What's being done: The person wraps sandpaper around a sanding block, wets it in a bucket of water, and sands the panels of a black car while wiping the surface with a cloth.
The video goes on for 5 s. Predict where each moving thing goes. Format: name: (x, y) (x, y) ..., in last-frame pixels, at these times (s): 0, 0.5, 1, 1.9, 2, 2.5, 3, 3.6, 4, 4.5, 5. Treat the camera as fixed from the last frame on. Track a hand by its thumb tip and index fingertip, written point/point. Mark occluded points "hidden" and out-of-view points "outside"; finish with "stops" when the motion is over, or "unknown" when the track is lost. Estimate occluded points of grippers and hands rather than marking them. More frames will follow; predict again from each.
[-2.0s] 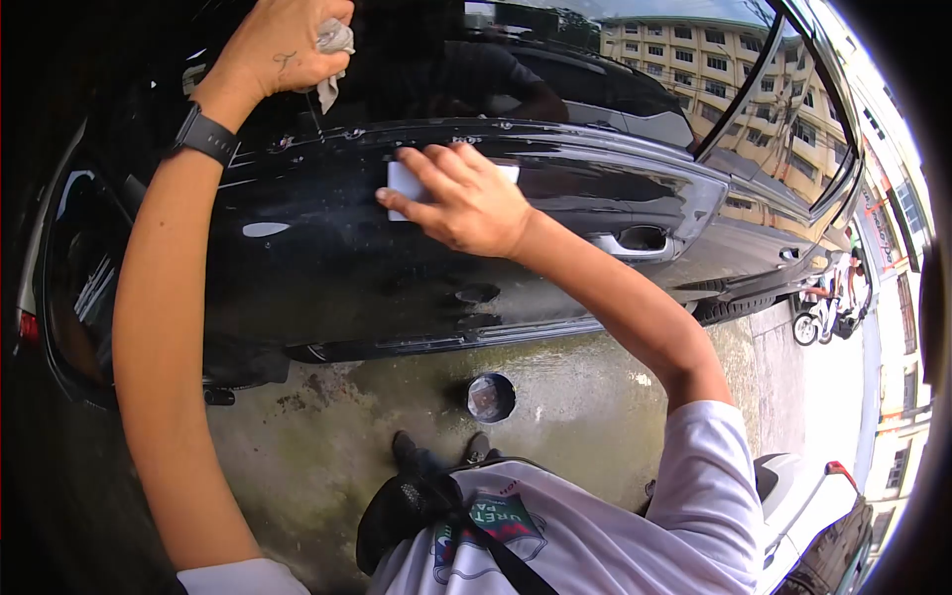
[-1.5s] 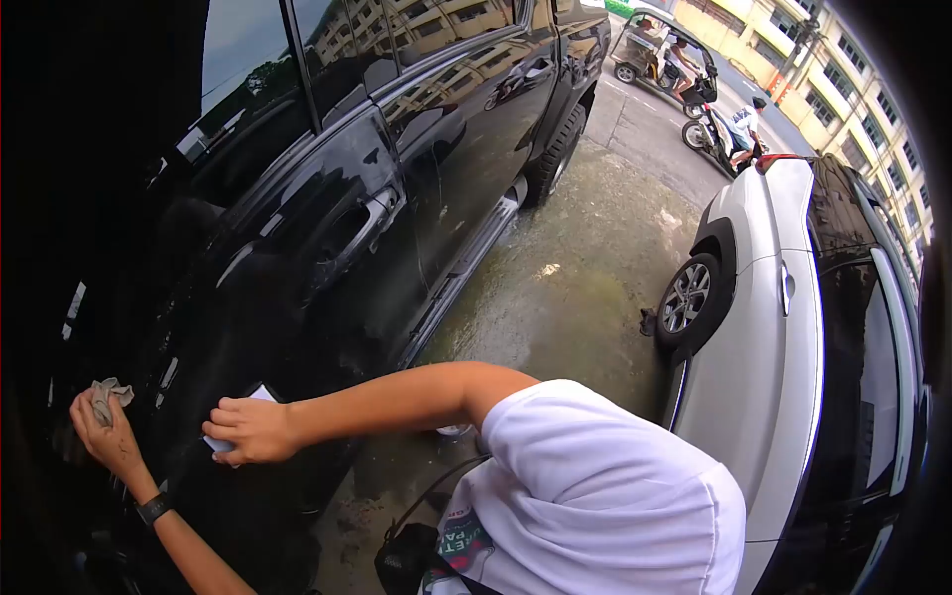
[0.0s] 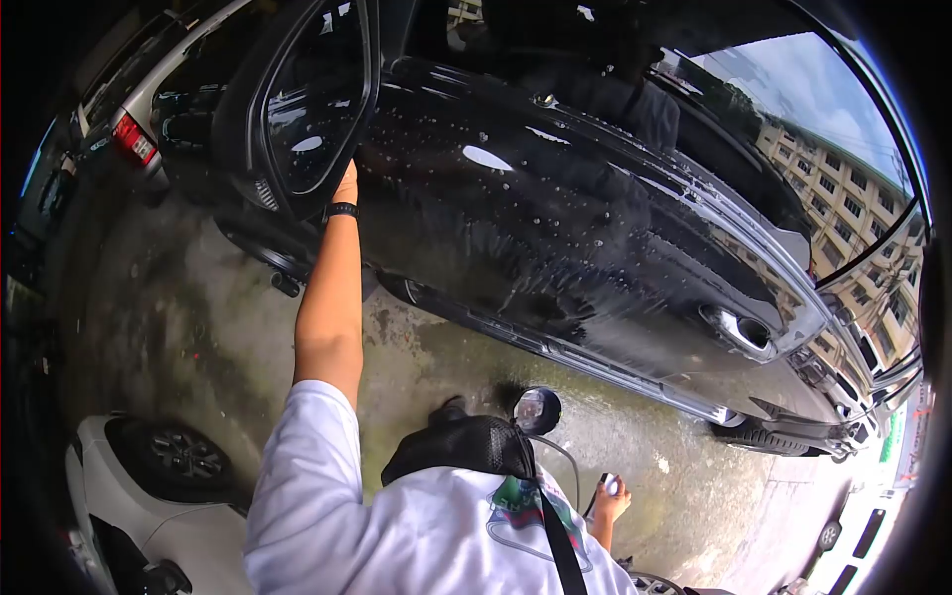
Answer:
crumpled grey cloth: (475, 175) (443, 191) (329, 148) (296, 179) (326, 162) (339, 173) (390, 154) (340, 109) stops
white sanding block with dark sandpaper: (610, 485) (610, 495) (563, 487) (441, 455) (414, 491) (332, 516) (308, 381) (341, 195) (384, 174) (391, 194) (423, 191)
left hand: (346, 137)/(334, 138) (475, 199)/(439, 172) (352, 156)/(321, 140) (302, 201)/(300, 182) (324, 188)/(328, 173) (323, 189)/(339, 189) (367, 168)/(383, 169) (323, 94)/(334, 110) stops
right hand: (598, 487)/(618, 478) (598, 497)/(616, 487) (608, 489)/(626, 481) (431, 449)/(457, 446) (407, 483)/(433, 487) (331, 506)/(348, 521) (308, 375)/(328, 389) (335, 184)/(353, 190) (388, 161)/(400, 164) (393, 175)/(407, 182) (421, 174)/(436, 183)

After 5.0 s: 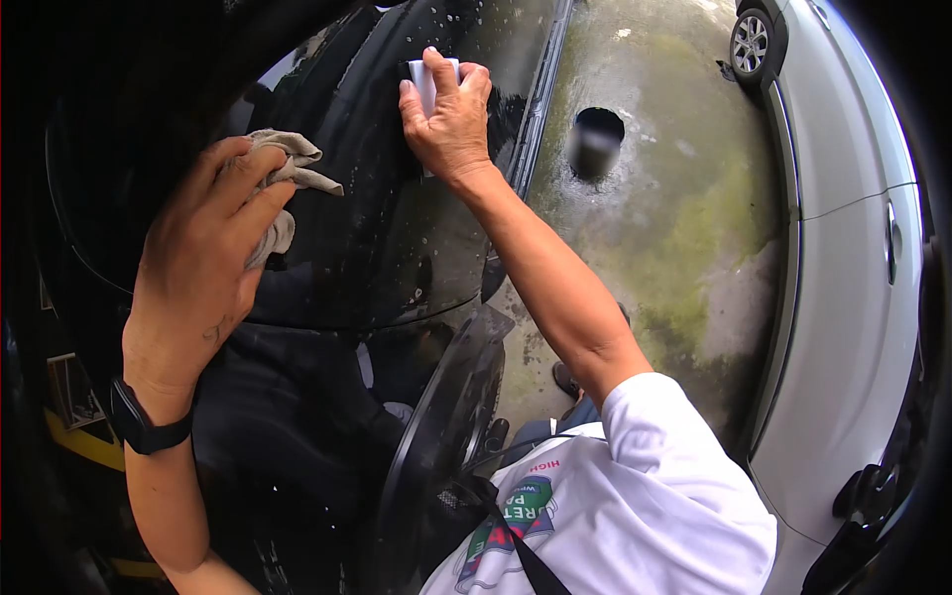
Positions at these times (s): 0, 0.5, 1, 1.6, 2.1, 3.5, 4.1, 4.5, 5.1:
crumpled grey cloth: (286, 176) (287, 178) (290, 176) (291, 175) (289, 178) (295, 180) (457, 213) (610, 217) (705, 259)
white sanding block with dark sandpaper: (433, 89) (437, 81) (440, 98) (394, 235) (385, 237) (398, 173) (677, 267) (703, 226) (718, 193)
left hand: (250, 237)/(283, 186) (242, 240)/(283, 185) (243, 241)/(284, 186) (241, 236)/(286, 184) (242, 238)/(283, 183) (256, 241)/(297, 175) (479, 233)/(480, 211) (607, 226)/(605, 206) (722, 272)/(714, 192)
right hand: (402, 103)/(427, 62) (405, 95)/(430, 55) (403, 118)/(428, 74) (371, 245)/(378, 190) (366, 260)/(365, 207) (377, 200)/(391, 146) (668, 261)/(677, 236) (726, 189)/(697, 179) (735, 136)/(694, 141)

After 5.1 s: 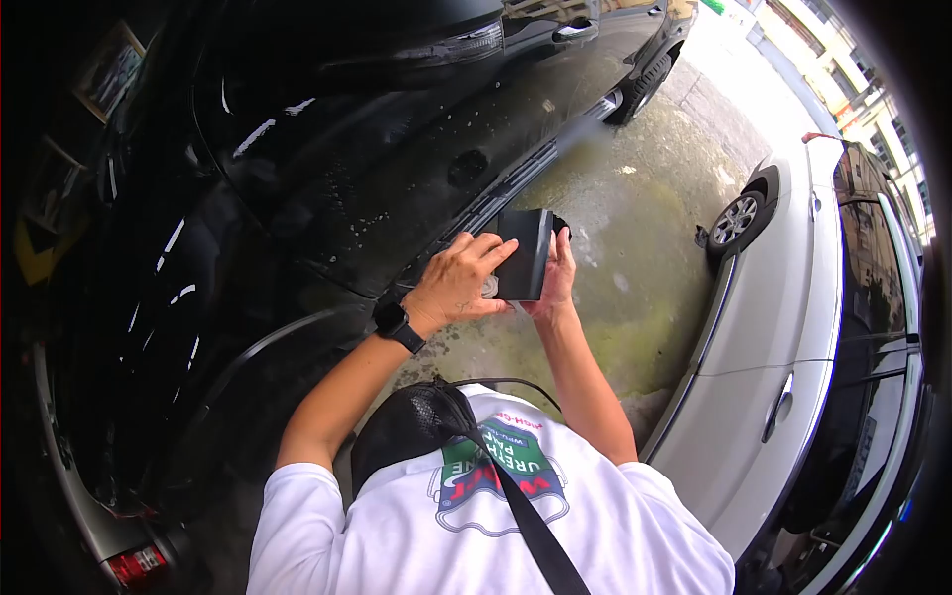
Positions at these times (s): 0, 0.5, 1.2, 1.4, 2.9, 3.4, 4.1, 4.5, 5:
crumpled grey cloth: (489, 286) (468, 286) (447, 305) (440, 305) (327, 150) (284, 152) stops
white sanding block with dark sandpaper: (525, 254) (536, 287) (482, 275) (475, 273) (435, 249) (336, 197) (381, 135) (384, 142) (392, 129)
left hand: (504, 303)/(511, 246) (475, 267)/(448, 285) (451, 236)/(480, 255) (449, 237)/(482, 258) (342, 170)/(342, 139) (263, 164)/(286, 136) stops
right hand: (566, 228)/(529, 221) (560, 260)/(552, 252) (476, 308)/(477, 255) (466, 311)/(475, 258) (448, 221)/(440, 215) (321, 206)/(339, 183) (365, 143)/(386, 128) (365, 151)/(385, 134) (373, 136)/(394, 121)

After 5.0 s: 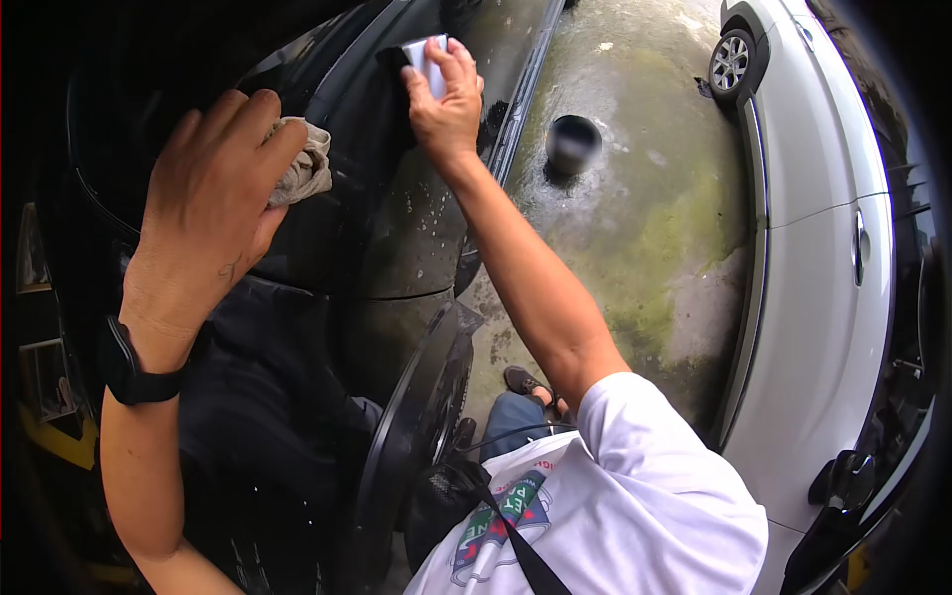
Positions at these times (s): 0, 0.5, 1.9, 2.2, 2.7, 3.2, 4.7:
white sanding block with dark sandpaper: (425, 67) (421, 62) (419, 106) (423, 121) (433, 98) (435, 77) (426, 95)
left hand: (266, 197)/(294, 130) (260, 200)/(288, 134) (260, 200)/(290, 136) (260, 199)/(288, 137) (259, 197)/(291, 134) (259, 198)/(290, 135) (294, 195)/(306, 133)
right hand: (401, 87)/(422, 55) (392, 90)/(414, 57) (394, 134)/(415, 97) (403, 138)/(423, 102) (408, 127)/(429, 93) (411, 98)/(433, 71) (402, 111)/(425, 78)

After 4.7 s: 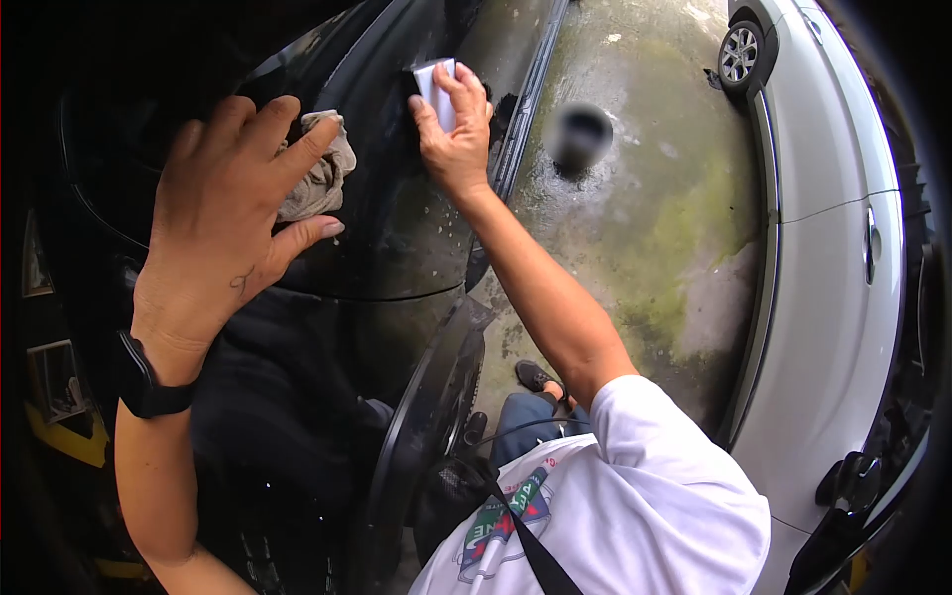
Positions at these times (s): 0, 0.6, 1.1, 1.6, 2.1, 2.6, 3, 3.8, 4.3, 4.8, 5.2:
crumpled grey cloth: (320, 167) (449, 80) (390, 242) (276, 206) (280, 212) (282, 216) (274, 226) (254, 212) (257, 214) (266, 218) (274, 214)
white sanding block with dark sandpaper: (434, 92) (479, 147) (547, 218) (405, 196) (396, 221) (372, 250) (382, 260) (359, 253) (387, 272) (364, 260) (380, 214)
left hand: (301, 203)/(310, 139) (412, 83)/(445, 58) (368, 263)/(381, 230) (218, 214)/(252, 163) (227, 215)/(253, 170) (231, 211)/(252, 173) (241, 208)/(250, 172) (214, 192)/(204, 183) (221, 195)/(209, 187) (221, 200)/(212, 194) (222, 211)/(216, 201)
right hand: (410, 109)/(434, 75) (459, 150)/(482, 126) (535, 220)/(548, 189) (381, 198)/(402, 148) (373, 219)/(384, 172) (353, 262)/(349, 219) (367, 278)/(351, 245) (357, 292)/(328, 269) (378, 302)/(354, 282) (353, 276)/(333, 246) (359, 235)/(358, 194)

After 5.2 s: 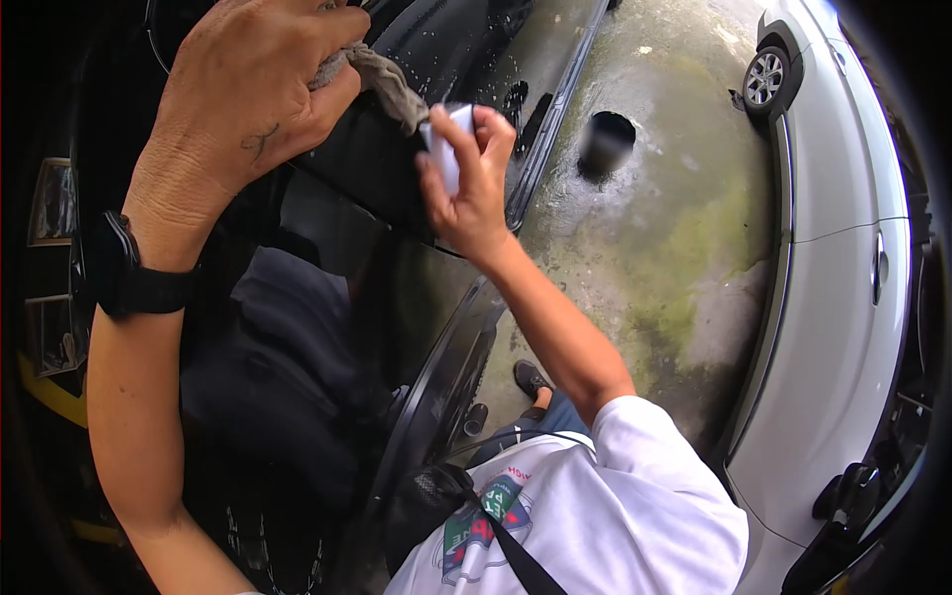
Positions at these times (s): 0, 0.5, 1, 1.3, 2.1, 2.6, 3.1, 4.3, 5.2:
crumpled grey cloth: (381, 82) (360, 102) (385, 103) (349, 73) (331, 63) (334, 75) (342, 83) stops
white sanding block with dark sandpaper: (449, 143) (478, 98) (465, 113) (410, 152) (420, 196) (443, 163) (485, 95) (445, 159) (444, 161)
left hand: (325, 66)/(323, 53) (336, 58)/(353, 28) (345, 99)/(367, 64) (325, 56)/(361, 22) (320, 44)/(321, 38) (328, 61)/(338, 42) (325, 68)/(347, 42) stops
right hand: (421, 164)/(434, 117) (444, 112)/(469, 71) (432, 135)/(454, 88) (385, 200)/(370, 155) (402, 233)/(384, 199) (419, 182)/(427, 135) (456, 106)/(480, 70) (420, 179)/(428, 132) (416, 176)/(427, 126)

